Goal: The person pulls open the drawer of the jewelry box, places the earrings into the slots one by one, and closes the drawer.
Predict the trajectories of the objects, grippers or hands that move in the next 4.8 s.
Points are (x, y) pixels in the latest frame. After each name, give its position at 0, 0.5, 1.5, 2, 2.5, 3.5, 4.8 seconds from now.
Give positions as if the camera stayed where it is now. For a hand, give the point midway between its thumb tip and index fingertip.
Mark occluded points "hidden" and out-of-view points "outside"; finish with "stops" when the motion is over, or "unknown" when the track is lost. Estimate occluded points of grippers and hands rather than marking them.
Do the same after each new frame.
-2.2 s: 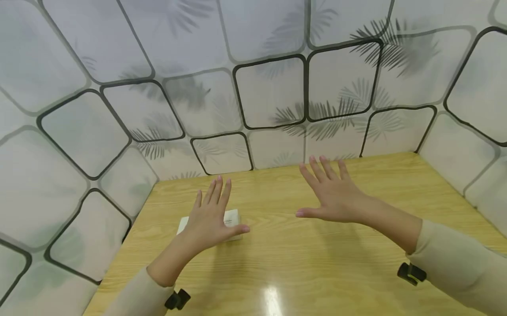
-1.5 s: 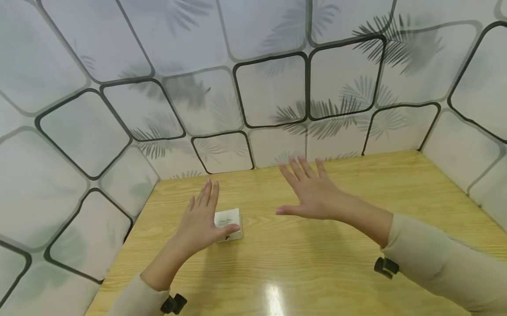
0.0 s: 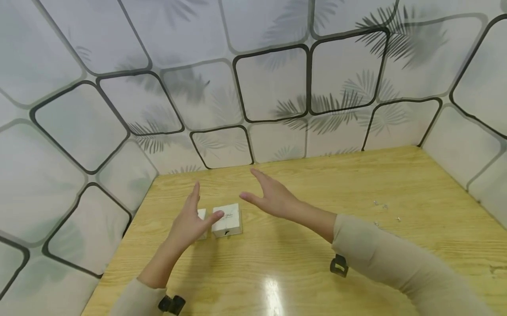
white drawer jewelry box: (227, 219) (227, 219) (227, 219) (227, 219) (227, 219) (234, 221) (252, 215)
left hand: (210, 195) (206, 195) (213, 203) (216, 206) (222, 220) (224, 214) (242, 208)
right hand: (246, 181) (248, 181) (247, 195) (243, 205) (242, 208) (243, 212) (259, 207)

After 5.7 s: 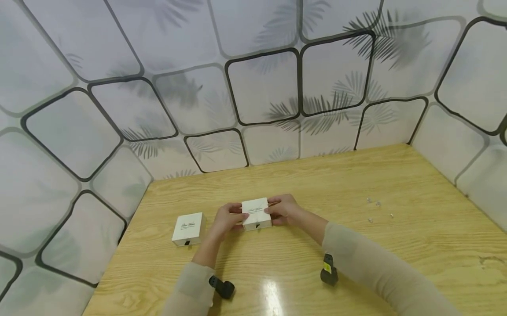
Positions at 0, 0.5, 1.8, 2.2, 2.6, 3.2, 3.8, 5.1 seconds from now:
white drawer jewelry box: (256, 214) (261, 213) (278, 214) (283, 215) (288, 216) (296, 218) stops
left hand: (245, 209) (251, 208) (266, 210) (270, 210) (274, 212) (283, 213) stops
right hand: (265, 206) (271, 205) (287, 206) (293, 207) (297, 209) (306, 210) (306, 211) (310, 232)

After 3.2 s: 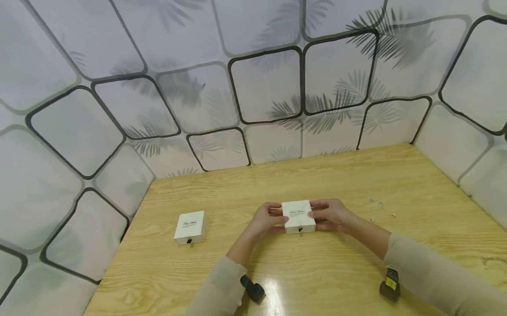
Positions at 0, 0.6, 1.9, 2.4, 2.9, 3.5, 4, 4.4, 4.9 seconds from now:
right hand: (308, 209) (308, 210) (312, 231) (308, 231) (300, 231) (298, 232) (298, 230) (298, 232) (299, 235)

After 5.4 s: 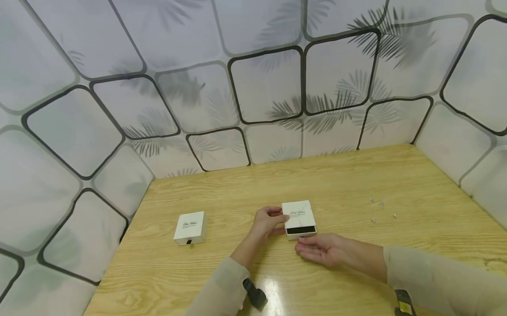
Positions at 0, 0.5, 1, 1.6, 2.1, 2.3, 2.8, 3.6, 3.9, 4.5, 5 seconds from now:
right hand: (299, 240) (301, 245) (302, 252) (303, 260) (302, 258) (301, 257) (307, 262) (322, 258) (330, 258) (342, 243) (349, 225)

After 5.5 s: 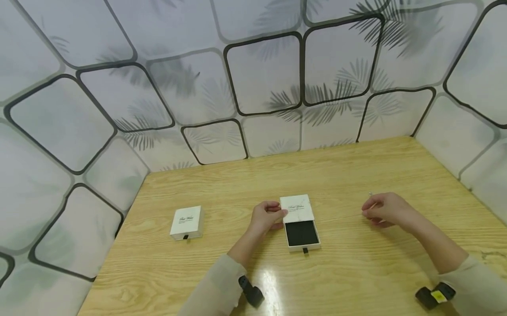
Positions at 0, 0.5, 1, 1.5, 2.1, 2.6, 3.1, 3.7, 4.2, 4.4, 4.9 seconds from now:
small stud earring: hidden hidden (370, 216) (369, 216) (359, 213) (350, 214) (345, 216) (339, 217) (329, 216) (324, 217) (314, 220)
right hand: (361, 213) (369, 212) (370, 215) (368, 217) (358, 211) (349, 215) (343, 216) (337, 217) (327, 218) (322, 218) (312, 221)

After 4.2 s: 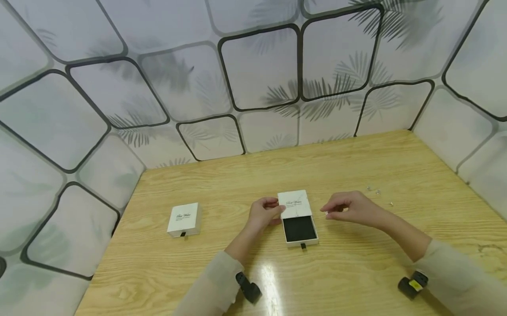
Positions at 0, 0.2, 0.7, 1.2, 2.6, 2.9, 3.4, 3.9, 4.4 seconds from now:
small stud earring: (326, 213) (322, 214) (312, 217) (302, 221) (291, 226) stops
right hand: (324, 215) (320, 215) (309, 218) (300, 222) (289, 227) stops

